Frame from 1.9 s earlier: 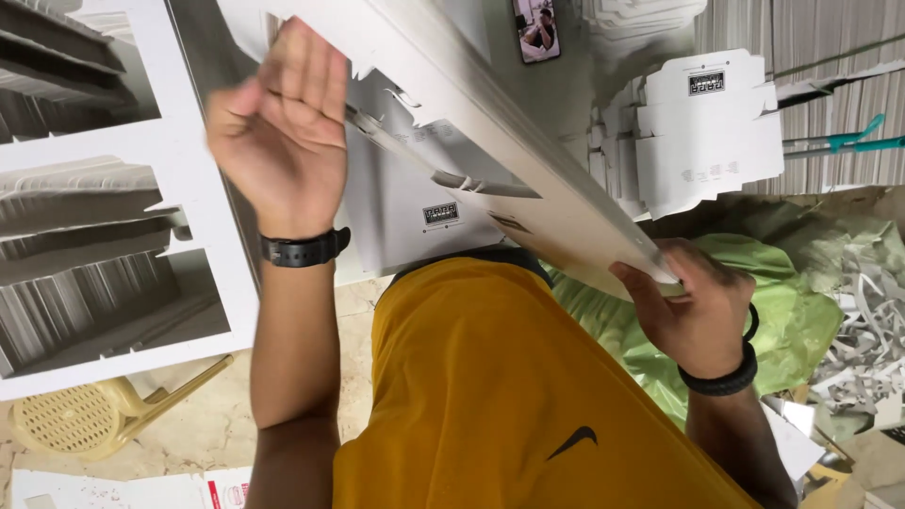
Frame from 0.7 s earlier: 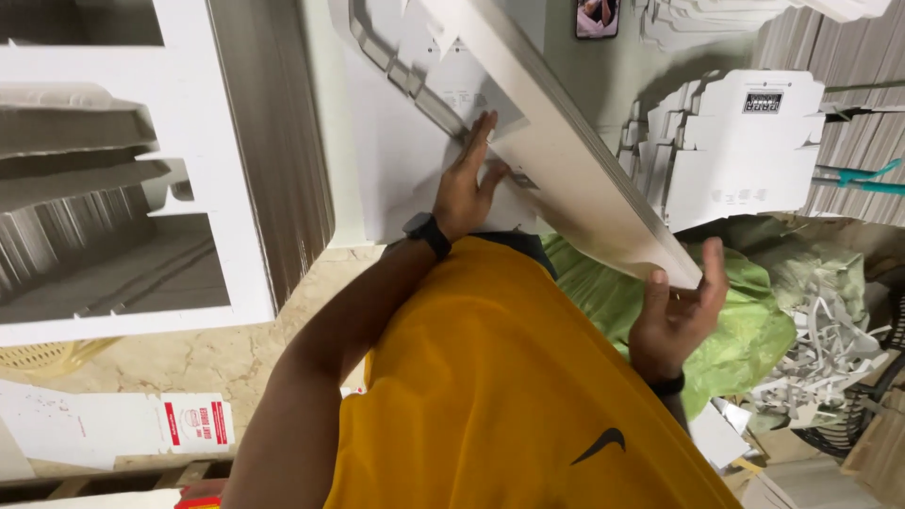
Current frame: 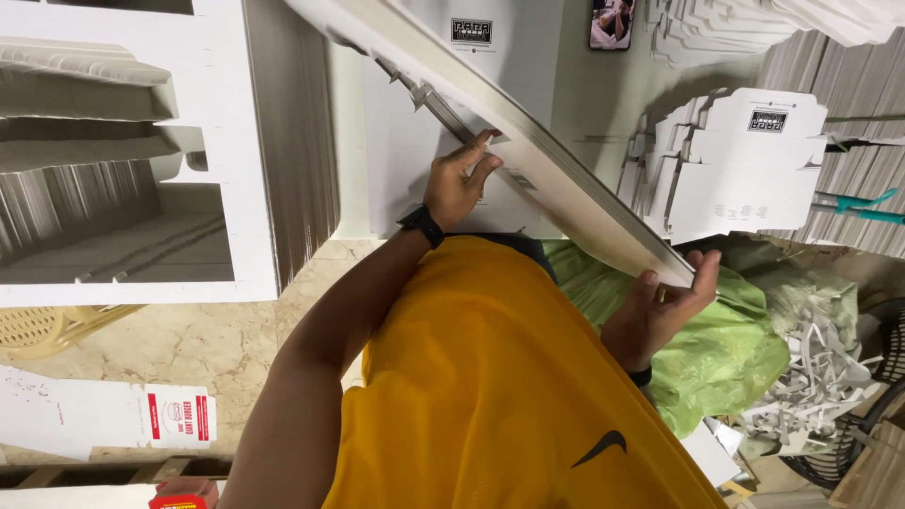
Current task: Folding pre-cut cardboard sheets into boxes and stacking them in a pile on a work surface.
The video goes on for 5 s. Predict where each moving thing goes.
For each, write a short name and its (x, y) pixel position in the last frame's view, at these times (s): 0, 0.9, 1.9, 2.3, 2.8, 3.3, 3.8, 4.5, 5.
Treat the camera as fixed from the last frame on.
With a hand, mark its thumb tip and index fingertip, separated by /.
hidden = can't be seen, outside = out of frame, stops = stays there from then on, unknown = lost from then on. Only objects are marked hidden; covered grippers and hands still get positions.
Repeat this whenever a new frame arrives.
bundle of white die-cut cardboard sheets: (502, 127) (528, 106) (525, 59) (518, 53) (467, 82) (456, 80) (470, 93) stops
left hand: (498, 160)/(495, 133) (510, 149)/(507, 133) (485, 53)/(504, 19) (485, 53)/(503, 17) (432, 120)/(436, 73) (392, 195)/(372, 192) (411, 206)/(391, 197) (409, 206)/(388, 199) (408, 194)/(389, 191)
right hand: (656, 270)/(719, 259) (636, 264)/(669, 249) (582, 230)/(579, 217) (571, 230)/(563, 211) (517, 189)/(519, 190) (521, 187)/(525, 186) (546, 184)/(544, 181) (490, 196)/(494, 202) (402, 214)/(437, 226)

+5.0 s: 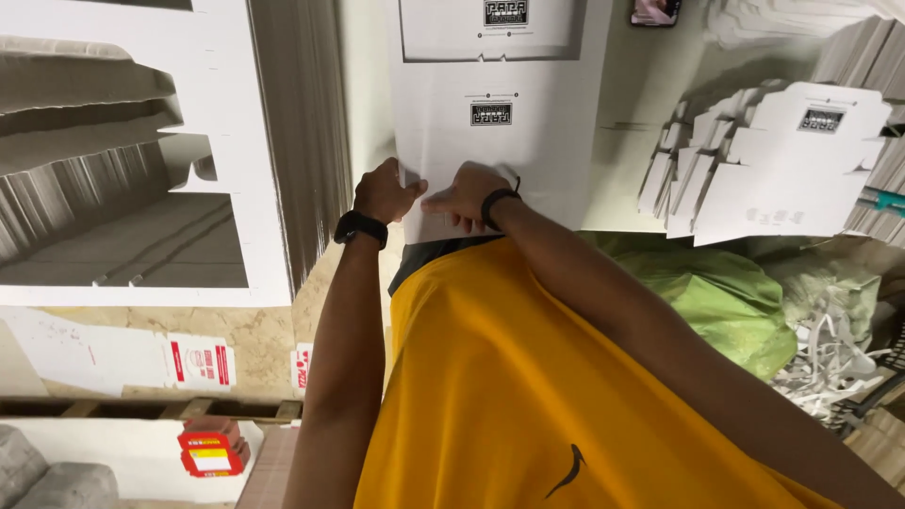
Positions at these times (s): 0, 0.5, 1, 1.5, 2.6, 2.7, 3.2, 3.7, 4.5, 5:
bundle of white die-cut cardboard sheets: (495, 78) (493, 66) (491, 66) (488, 68) (496, 99) (493, 95) (490, 91) (492, 74) (471, 95) (478, 88)
left hand: (423, 183)/(404, 177) (425, 178)/(400, 172) (420, 216)/(406, 222) (428, 216)/(423, 227) (419, 231)/(452, 229) (424, 234)/(457, 235) (406, 221)/(422, 216) (412, 216)/(400, 208) (488, 213)/(490, 153) (517, 223)/(549, 138)
right hand: (417, 209)/(453, 222) (415, 187)/(444, 207) (418, 187)/(445, 207) (414, 191)/(445, 209) (480, 205)/(507, 218) (479, 204)/(507, 216) (479, 203)/(510, 216) (481, 202)/(509, 215) (551, 220)/(535, 223) (560, 222)/(536, 235)

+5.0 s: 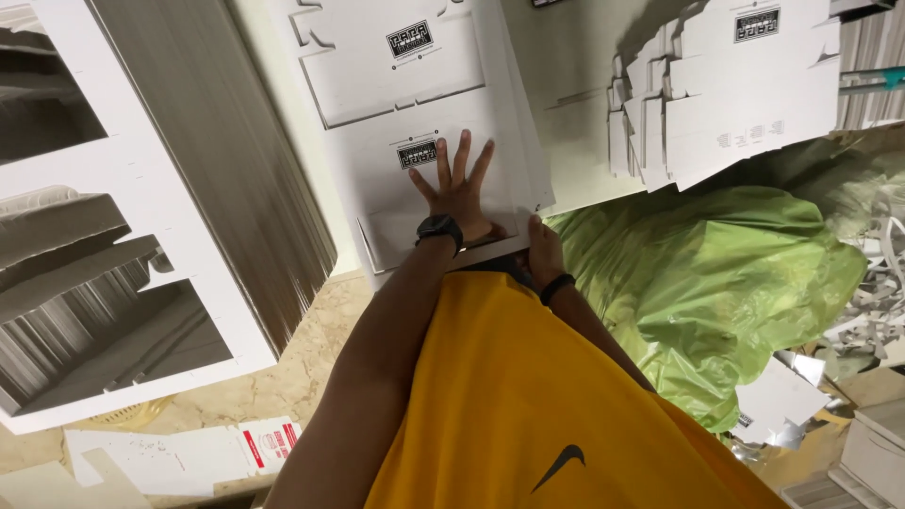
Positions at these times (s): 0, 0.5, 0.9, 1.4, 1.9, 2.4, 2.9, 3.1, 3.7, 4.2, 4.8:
left hand: (491, 230)/(489, 142) (513, 213)/(480, 136) (507, 216)/(482, 135) (362, 171)/(337, 151) (379, 154)/(353, 111) (415, 149)/(413, 118) (400, 140)/(403, 130) (419, 165)/(410, 127) (418, 151)/(408, 124) (422, 142)/(414, 134) (409, 154)/(414, 138)
right hand: (536, 215)/(520, 235) (514, 203)/(521, 227) (502, 212)/(522, 209) (509, 223)/(534, 203) (514, 229)/(538, 205) (531, 234)/(565, 202) (421, 169)/(428, 197) (403, 165)/(423, 193) (408, 167)/(420, 184) (413, 172)/(420, 186) (404, 166)/(415, 179)

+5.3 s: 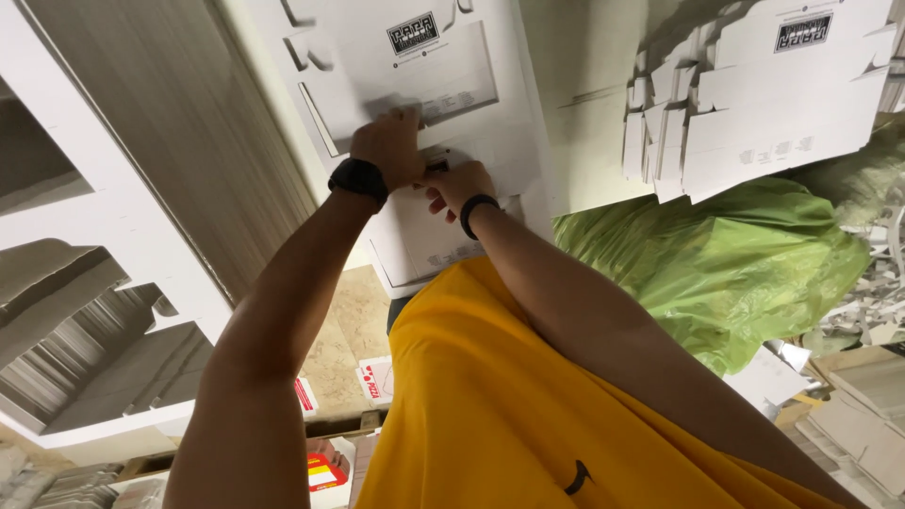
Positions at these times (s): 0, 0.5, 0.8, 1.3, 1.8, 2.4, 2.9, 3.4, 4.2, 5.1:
bundle of white die-cut cardboard sheets: (431, 133) (431, 131) (425, 132) (425, 133) (423, 143) (437, 129) (420, 138) (420, 143) (426, 141) (419, 147)
left hand: (431, 155)/(415, 128) (402, 172)/(398, 142) (397, 178)/(394, 139) (398, 172)/(394, 162) (410, 160)/(392, 133) (403, 160)/(397, 159) (380, 181)/(368, 143) (363, 206)/(343, 198) (368, 213)/(360, 202) (369, 224)/(358, 221)
right hand: (417, 177)/(423, 194) (412, 174)/(423, 193) (410, 175)/(422, 195) (413, 175)/(424, 194) (401, 186)/(414, 207) (408, 182)/(420, 204) (384, 194)/(388, 215) (360, 190)/(388, 210) (372, 199)/(391, 206) (358, 234)/(383, 246)

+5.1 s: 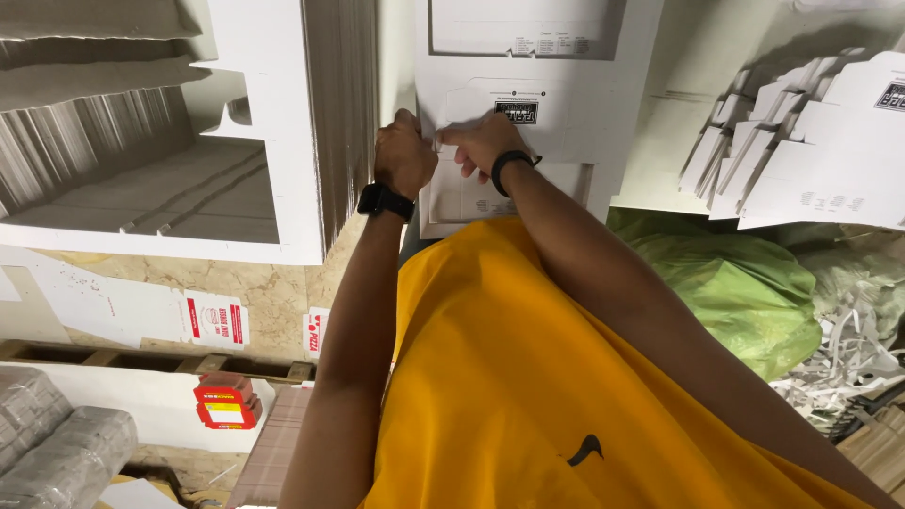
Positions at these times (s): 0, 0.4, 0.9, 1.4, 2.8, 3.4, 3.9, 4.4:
left hand: (426, 143)/(417, 135) (427, 148)/(418, 135) (437, 136)/(416, 122) (433, 143)/(423, 127) (428, 131)/(419, 118) (427, 136)/(415, 118) (434, 135)/(417, 119) (447, 172)/(431, 145)
right hand: (435, 137)/(453, 161) (441, 134)/(456, 155) (435, 135)/(454, 159) (445, 133)/(455, 156) (448, 142)/(462, 160) (454, 139)/(465, 157) (454, 143)/(460, 153) (462, 149)/(463, 155)

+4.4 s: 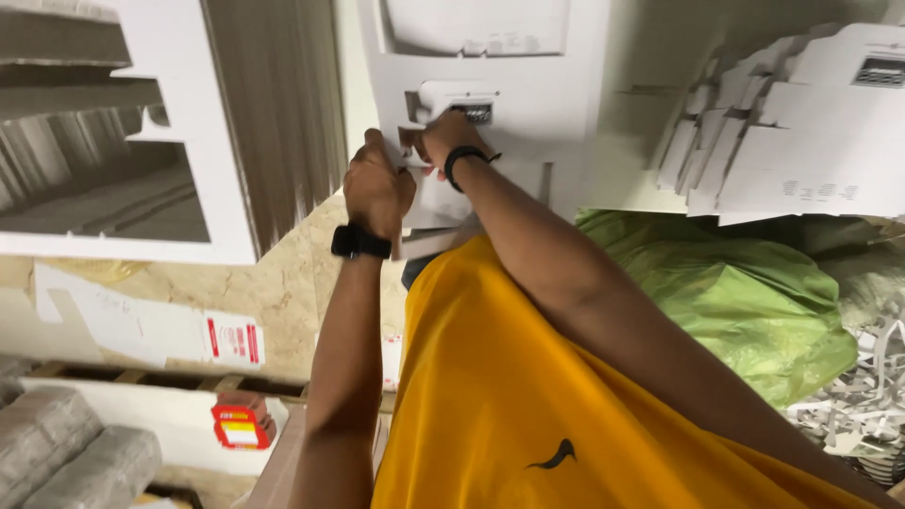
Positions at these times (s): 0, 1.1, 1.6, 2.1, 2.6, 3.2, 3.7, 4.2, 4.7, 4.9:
left hand: (402, 173)/(385, 147) (429, 211)/(422, 198) (427, 217)/(420, 200) (406, 209)/(368, 162) (538, 100)/(445, 32) (536, 101)/(444, 33) (537, 98)/(432, 32) (531, 102)/(432, 31) (502, 116)/(431, 35) (529, 101)/(436, 32)
right hand: (415, 150)/(420, 157) (474, 181)/(470, 177) (565, 115)/(591, 97) (555, 95)/(566, 96) (549, 90)/(549, 110) (550, 92)/(574, 115) (546, 88)/(573, 120) (536, 96)/(559, 127) (528, 124)/(559, 139) (552, 114)/(581, 134)

